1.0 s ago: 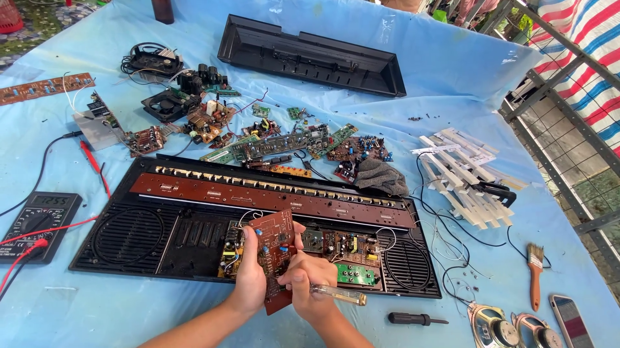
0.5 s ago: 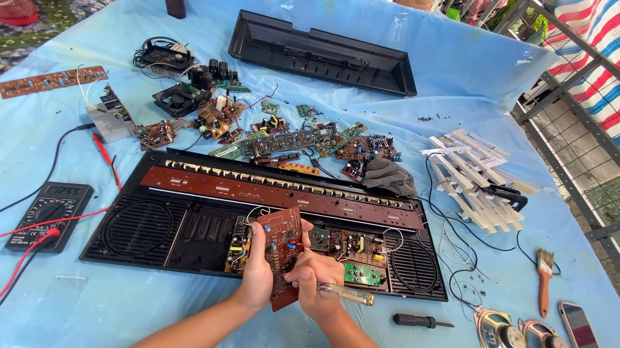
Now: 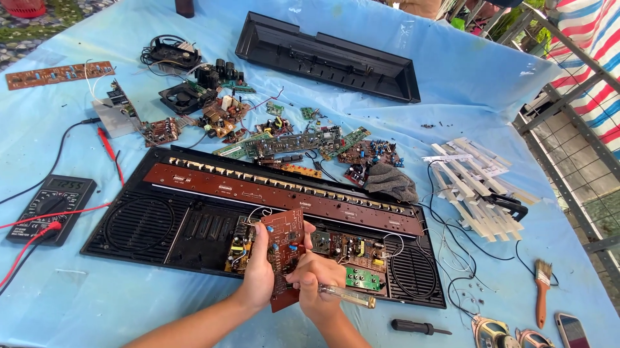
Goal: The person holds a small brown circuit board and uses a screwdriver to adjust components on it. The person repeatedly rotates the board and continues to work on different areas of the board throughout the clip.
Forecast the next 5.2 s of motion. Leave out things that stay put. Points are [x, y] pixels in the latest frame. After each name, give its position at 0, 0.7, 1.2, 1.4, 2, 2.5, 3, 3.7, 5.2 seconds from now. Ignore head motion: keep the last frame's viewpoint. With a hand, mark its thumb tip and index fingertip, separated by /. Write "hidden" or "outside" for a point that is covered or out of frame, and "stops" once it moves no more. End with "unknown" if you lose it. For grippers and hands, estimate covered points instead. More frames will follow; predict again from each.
small brown circuit board: [286, 257] [277, 248] [278, 248] [278, 251] [279, 252] [278, 251] [276, 247] [276, 248] [280, 253]
clear-handled tester screwdriver: [337, 292] [336, 289] [333, 286] [325, 293] [323, 296] [323, 300] [326, 298] [324, 299] [321, 301]
left hand: [257, 223]/[309, 228] [242, 217]/[299, 220] [240, 218]/[300, 218] [240, 218]/[300, 221] [242, 223]/[301, 222] [243, 221]/[301, 222] [245, 220]/[301, 226] [244, 221]/[300, 227] [241, 225]/[302, 225]
right hand: [305, 272]/[290, 282] [303, 265]/[291, 268] [310, 269]/[293, 277] [289, 274]/[287, 282] [285, 274]/[287, 285] [287, 282]/[285, 286] [287, 276]/[285, 285] [287, 276]/[286, 288] [284, 276]/[283, 284]

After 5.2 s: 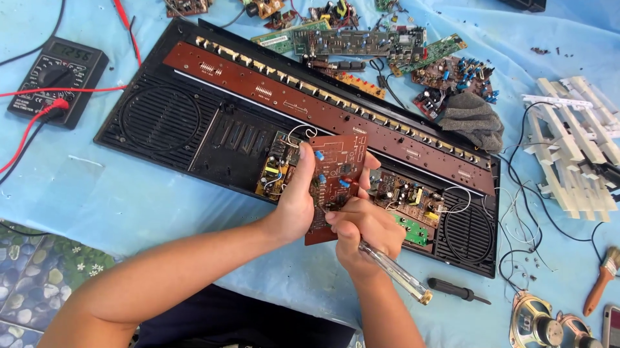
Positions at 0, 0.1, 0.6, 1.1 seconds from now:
small brown circuit board: [335, 187] [335, 187] [334, 186] [323, 161]
clear-handled tester screwdriver: [381, 260] [382, 260] [414, 258] [416, 218]
left hand: [293, 143]/[368, 158] [295, 141]/[369, 155] [290, 142]/[369, 155] [280, 121]/[360, 124]
right hand: [342, 223]/[333, 224] [346, 225]/[334, 225] [416, 242]/[363, 230] [431, 203]/[417, 174]

